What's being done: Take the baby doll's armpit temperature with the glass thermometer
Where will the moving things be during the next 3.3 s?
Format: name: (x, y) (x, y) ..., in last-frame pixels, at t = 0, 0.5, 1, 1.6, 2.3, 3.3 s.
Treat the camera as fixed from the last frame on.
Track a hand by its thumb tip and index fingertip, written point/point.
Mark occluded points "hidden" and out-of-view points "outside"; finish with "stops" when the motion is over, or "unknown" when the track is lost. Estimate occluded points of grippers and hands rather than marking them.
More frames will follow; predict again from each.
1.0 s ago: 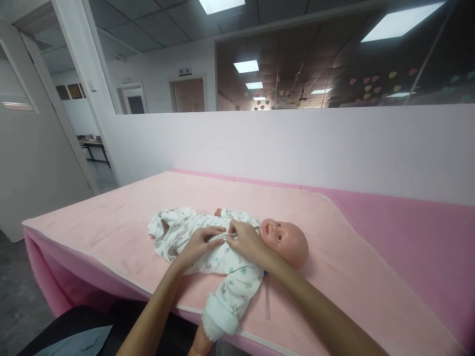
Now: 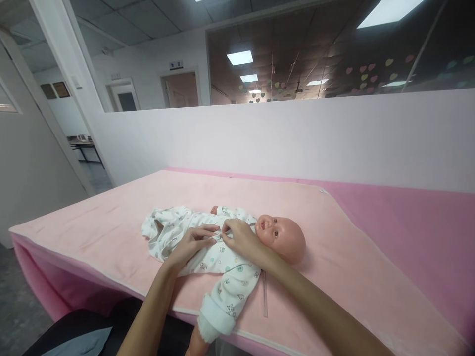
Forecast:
left hand: (216, 240)/(219, 236) (217, 236)/(217, 240) (209, 236)/(211, 234) (200, 250)/(205, 236) (198, 242)/(203, 236) (194, 241)/(198, 237)
right hand: (224, 232)/(224, 236) (222, 233)/(223, 235) (217, 238)/(215, 232) (208, 238)/(210, 240) (208, 237)/(210, 240) (201, 237)/(204, 239)

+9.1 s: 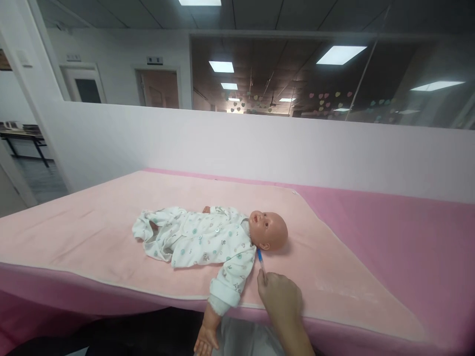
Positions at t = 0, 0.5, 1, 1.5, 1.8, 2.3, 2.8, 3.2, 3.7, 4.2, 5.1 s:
right hand: (266, 270)/(270, 286) (253, 243)/(255, 257) (239, 231)/(234, 220) (238, 227)/(236, 219) (238, 226)/(234, 221) (238, 225)/(234, 222) (238, 224)/(233, 222) (238, 225)/(228, 220) (239, 229)/(228, 225) (237, 230)/(228, 228) (225, 233)/(226, 237)

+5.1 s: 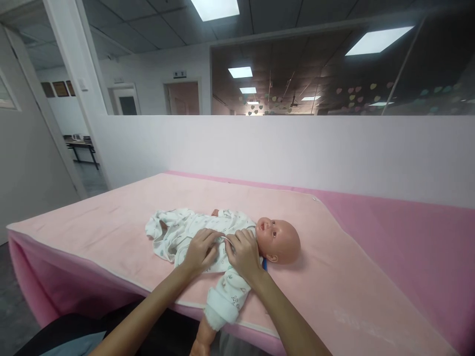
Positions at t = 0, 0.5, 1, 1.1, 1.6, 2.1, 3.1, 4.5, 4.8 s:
left hand: (217, 242)/(225, 236) (219, 241)/(225, 235) (216, 239)/(220, 235) (214, 237)/(215, 233) (202, 239)/(204, 241) (200, 237)/(199, 241) (201, 240)/(203, 239) (201, 237)/(202, 236) (201, 237)/(201, 235)

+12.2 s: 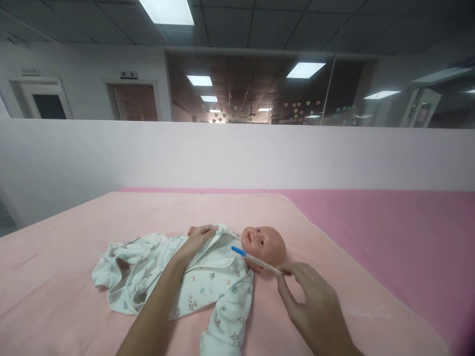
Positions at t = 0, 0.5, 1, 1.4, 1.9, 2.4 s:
left hand: (222, 233)/(222, 238) (218, 229)/(222, 234) (212, 226)/(209, 231) (210, 230)/(206, 233) (210, 231)/(204, 237) (209, 231)/(204, 238)
right hand: (285, 273)/(282, 275) (229, 231)/(225, 233) (242, 248)/(242, 254) (269, 224)/(261, 227) (271, 225)/(263, 228) (273, 226)/(264, 224)

